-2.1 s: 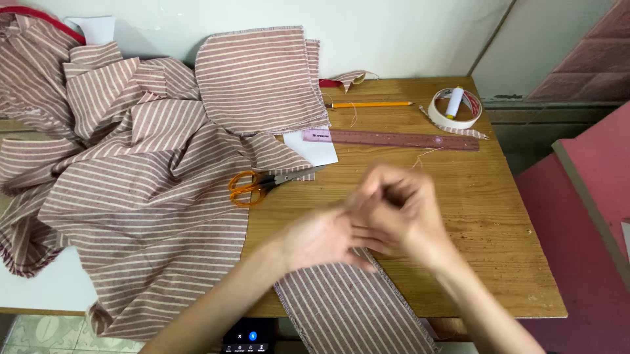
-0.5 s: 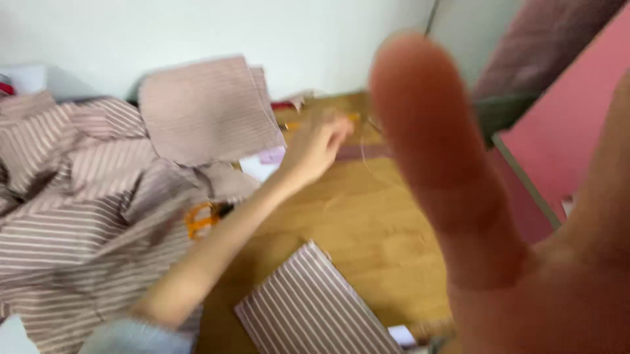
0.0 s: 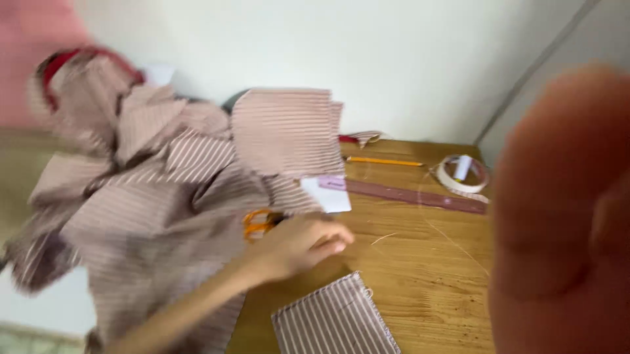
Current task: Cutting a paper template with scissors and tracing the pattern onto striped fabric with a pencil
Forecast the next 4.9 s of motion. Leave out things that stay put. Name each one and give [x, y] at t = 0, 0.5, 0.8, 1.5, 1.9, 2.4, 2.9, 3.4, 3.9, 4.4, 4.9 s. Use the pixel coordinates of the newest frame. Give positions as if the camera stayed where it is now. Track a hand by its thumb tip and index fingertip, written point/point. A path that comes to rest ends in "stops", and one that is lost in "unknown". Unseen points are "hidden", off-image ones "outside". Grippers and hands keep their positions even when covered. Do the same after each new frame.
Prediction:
rectangular striped fabric panel: [335, 325] outside [342, 348] [337, 269] [341, 256] [358, 248] [350, 298] stops
rounded striped fabric panel: [285, 133] [285, 133] [285, 133] [285, 133] [285, 133] [285, 133] [285, 136] [285, 131] [316, 168] [353, 256] [479, 265]
rounded striped fabric panel: [337, 118] [337, 118] [337, 118] [337, 118] [337, 118] [337, 118] [337, 118] [330, 112] [339, 209] outside [353, 236]
left hand: [342, 251]/[348, 249] [303, 320]/[303, 295] [320, 297]/[317, 303] [303, 285]/[307, 246] [294, 262]/[308, 246] [319, 271]/[345, 270] [272, 196]/[266, 173] [268, 137]/[262, 135] [248, 145]/[215, 112] [314, 237]/[337, 248] [323, 261]/[320, 227]

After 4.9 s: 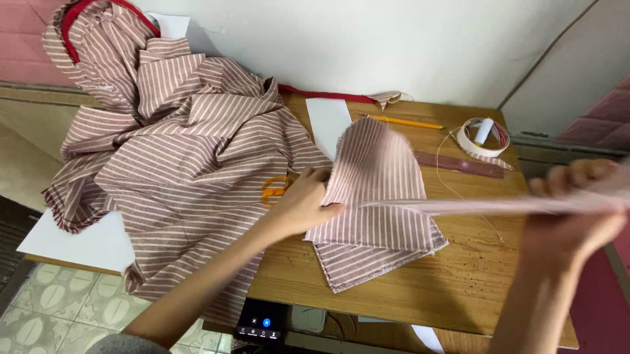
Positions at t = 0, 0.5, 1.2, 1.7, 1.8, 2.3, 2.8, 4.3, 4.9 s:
rounded striped fabric panel: [502, 206] [513, 300] [477, 288] [466, 276] [462, 273] [464, 277] [475, 290] [461, 247] [458, 247]
rounded striped fabric panel: [374, 187] [334, 128] [333, 124] [342, 133] [347, 138] [352, 148] [358, 150] [378, 175] [361, 182]
left hand: [344, 209]/[341, 179] [298, 183]/[294, 201] [305, 176]/[298, 194] [315, 188]/[317, 201] [317, 188]/[333, 187] [315, 188]/[328, 178] [321, 199]/[334, 183] [334, 225]/[353, 222] [334, 226]/[351, 208]
right hand: [606, 174]/[597, 178] [604, 190]/[563, 214] [585, 260]/[572, 264] [579, 252]/[572, 264] [585, 252]/[570, 261] [581, 255]/[568, 261] [585, 257]/[580, 261] [579, 214]/[539, 209] [528, 208]/[511, 197]

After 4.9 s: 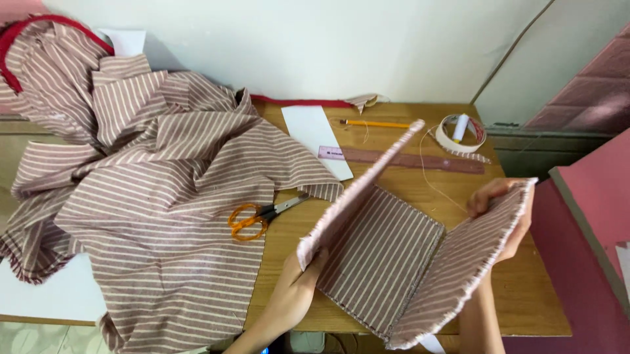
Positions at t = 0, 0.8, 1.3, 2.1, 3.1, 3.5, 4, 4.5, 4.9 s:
rounded striped fabric panel: [463, 267] [460, 263] [460, 262] [466, 259] [467, 256] stops
rounded striped fabric panel: [352, 202] [341, 184] stops
left hand: [328, 248]/[343, 225] [326, 246]/[336, 261] [324, 247]/[337, 256] [325, 248]/[338, 255] [325, 246]/[338, 254] [324, 245]/[340, 246] [324, 244]/[340, 244] [323, 244]/[336, 250] [324, 244]/[338, 250]
right hand: [517, 207]/[499, 197] [513, 186]/[497, 191] [512, 198]/[491, 182] [509, 193]/[486, 192] [507, 190]/[486, 191] [514, 218]/[484, 196] [511, 207]/[484, 194] [504, 190]/[486, 193] [493, 190]/[482, 191]

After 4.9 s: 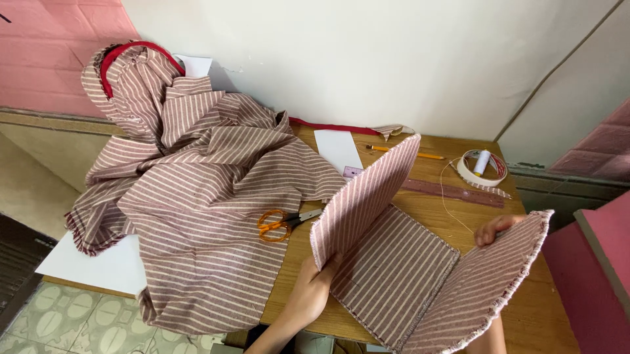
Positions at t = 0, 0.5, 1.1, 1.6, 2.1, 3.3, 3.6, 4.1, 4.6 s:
right hand: [511, 226]/[499, 226] [517, 255]/[495, 223] [496, 279]/[477, 254] [505, 292]/[486, 272] [515, 288]/[495, 276] [519, 228]/[502, 234] [519, 265]/[501, 230] [520, 231]/[503, 231] [517, 232]/[504, 233]

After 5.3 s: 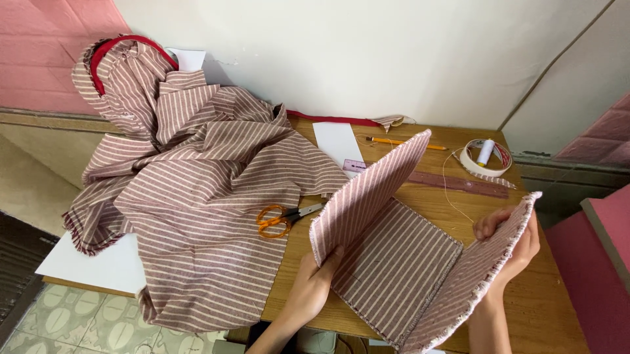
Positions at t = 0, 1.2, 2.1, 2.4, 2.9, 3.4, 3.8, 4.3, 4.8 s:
rounded striped fabric panel: [471, 279] [479, 283] [384, 261] [399, 256] [561, 283] [503, 285] [523, 309] [510, 297] [457, 258]
rounded striped fabric panel: [366, 200] [385, 209] [266, 179] [277, 175] [345, 178] [358, 178] [352, 177] [358, 176] [328, 183]
left hand: [343, 248]/[357, 251] [331, 244]/[337, 213] [250, 221]/[252, 217] [259, 218]/[262, 230] [319, 230]/[323, 251] [330, 233]/[332, 250] [328, 236]/[325, 258] [335, 237]/[338, 259] [299, 248]/[302, 270]
right hand: [518, 216]/[498, 225] [506, 182]/[487, 205] [409, 208]/[404, 200] [433, 207]/[422, 201] [512, 229]/[499, 216] [570, 246]/[546, 242] [578, 231]/[565, 224] [565, 229]/[556, 229] [486, 201]/[478, 212]

